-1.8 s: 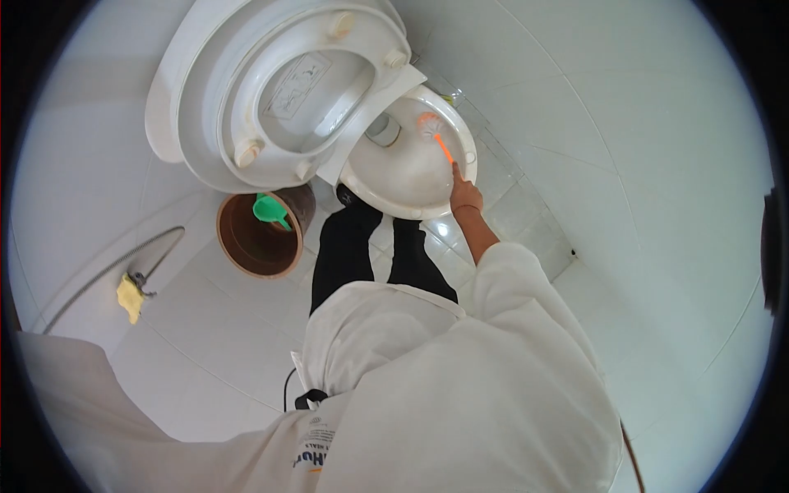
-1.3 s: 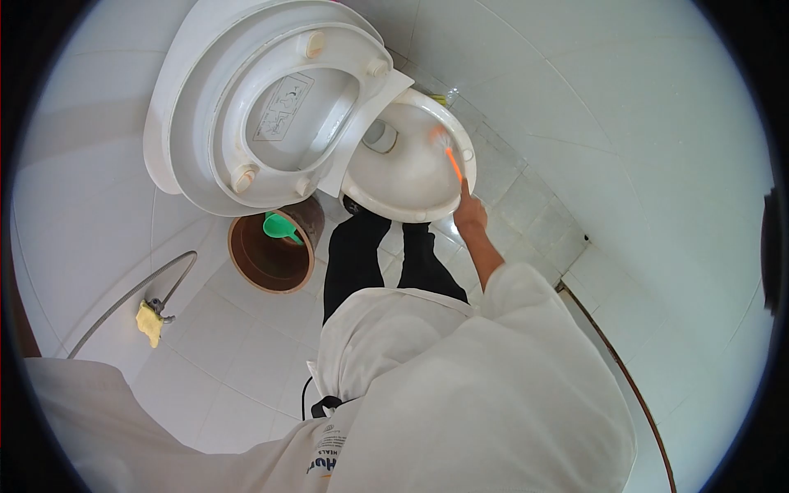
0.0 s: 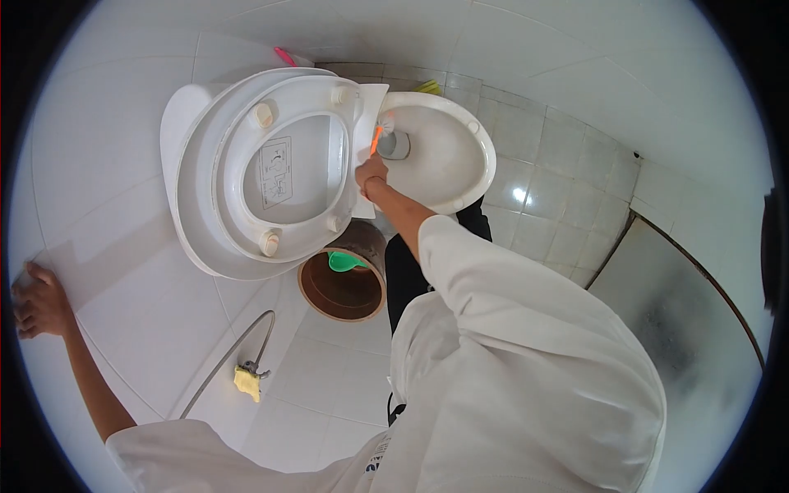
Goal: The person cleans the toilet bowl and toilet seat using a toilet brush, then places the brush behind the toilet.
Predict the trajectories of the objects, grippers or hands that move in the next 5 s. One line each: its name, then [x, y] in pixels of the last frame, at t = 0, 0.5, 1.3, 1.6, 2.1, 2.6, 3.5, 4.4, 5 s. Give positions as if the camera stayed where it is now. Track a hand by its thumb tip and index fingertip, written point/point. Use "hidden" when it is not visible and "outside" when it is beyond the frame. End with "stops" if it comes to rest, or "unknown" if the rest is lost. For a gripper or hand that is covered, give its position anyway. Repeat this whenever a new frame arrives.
orange toilet brush: [377, 136] [399, 120] [448, 139] [400, 134] [398, 124] [445, 134] [409, 147] [429, 128] [457, 143]
right hand: [363, 167]/[366, 161] [423, 123]/[417, 119] [493, 138]/[471, 132] [436, 131]/[419, 126] [441, 115]/[418, 111] [494, 149]/[472, 136] [437, 164]/[430, 150] [468, 147]/[454, 133] [499, 160]/[483, 146]

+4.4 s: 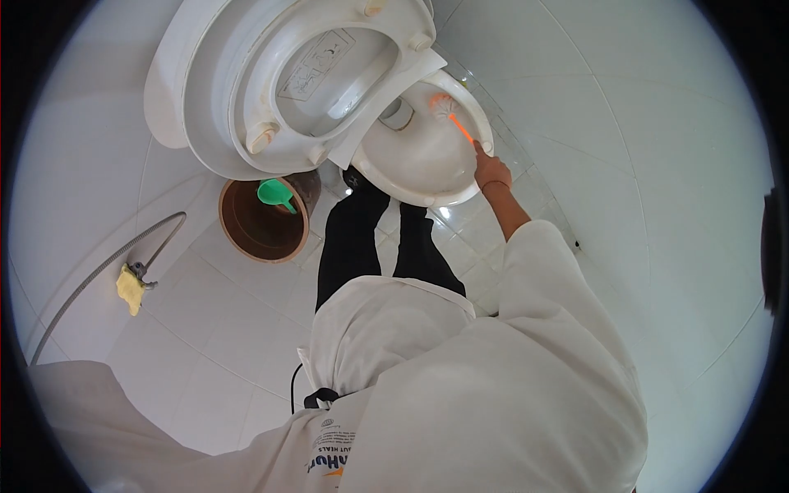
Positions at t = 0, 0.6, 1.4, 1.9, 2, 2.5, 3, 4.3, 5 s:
orange toilet brush: [459, 124] [471, 152] [457, 156] [466, 133] [476, 172] [431, 109] [411, 189] [454, 123] [459, 138]
right hand: [481, 163]/[475, 144] [498, 190]/[490, 170] [490, 186]/[479, 167] [493, 170]/[485, 150] [497, 209]/[492, 189] [451, 137]/[451, 126] [423, 209]/[421, 208] [451, 141]/[450, 143] [467, 179]/[467, 164]

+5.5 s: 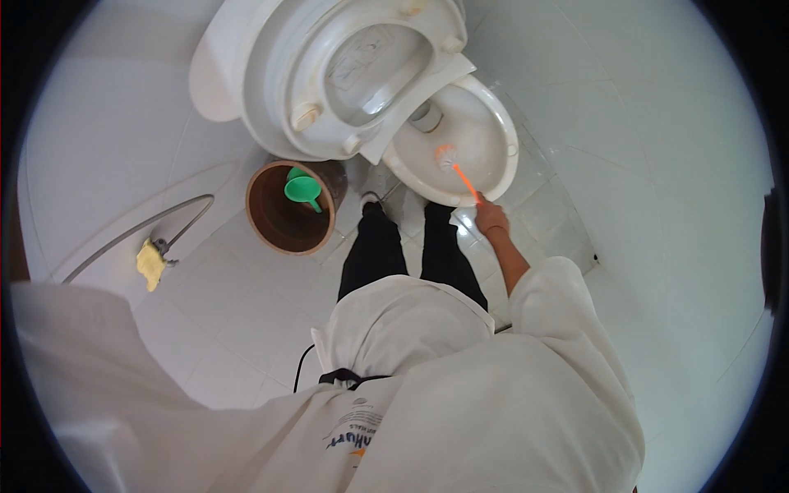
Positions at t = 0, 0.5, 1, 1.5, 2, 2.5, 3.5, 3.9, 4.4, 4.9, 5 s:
orange toilet brush: [462, 175] [482, 215] [498, 271] [531, 271] [534, 291] [534, 278] [464, 162] [461, 165] [472, 159] [448, 129] [449, 127]
right hand: [481, 205]/[482, 191] [474, 255]/[480, 242] [479, 307]/[488, 294] [517, 302]/[522, 291] [523, 313]/[525, 304] [521, 304]/[525, 294] [478, 189]/[483, 187] [480, 188]/[482, 193] [489, 185]/[493, 188] [461, 147]/[464, 151] [459, 144]/[460, 147]

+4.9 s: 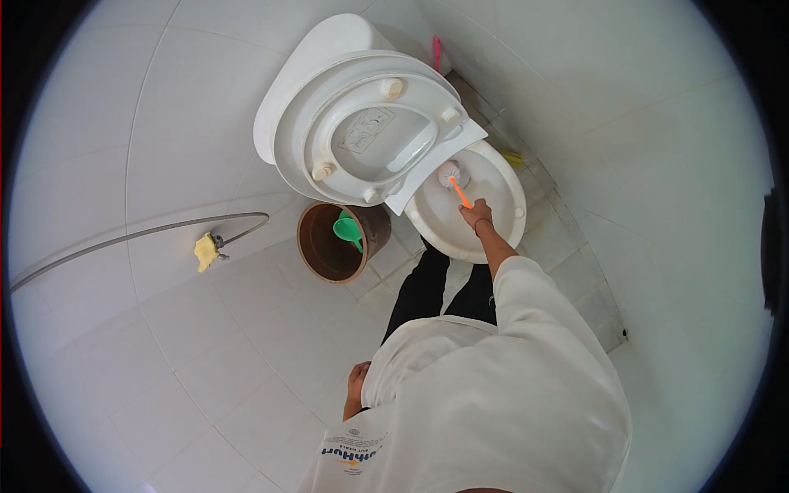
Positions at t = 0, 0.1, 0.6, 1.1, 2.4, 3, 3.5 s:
orange toilet brush: [459, 190] [459, 188] [460, 191] [487, 223] [517, 157] [447, 74] hidden
left hand: [367, 365]/[371, 363] [367, 369]/[371, 367] [370, 371]/[373, 369] [371, 346]/[373, 342] unknown
right hand: [468, 207]/[473, 210] [465, 203]/[469, 207] [467, 203]/[462, 210] [500, 244]/[504, 243] [531, 211]/[530, 200] [452, 75]/[451, 80] [439, 63]/[438, 68]

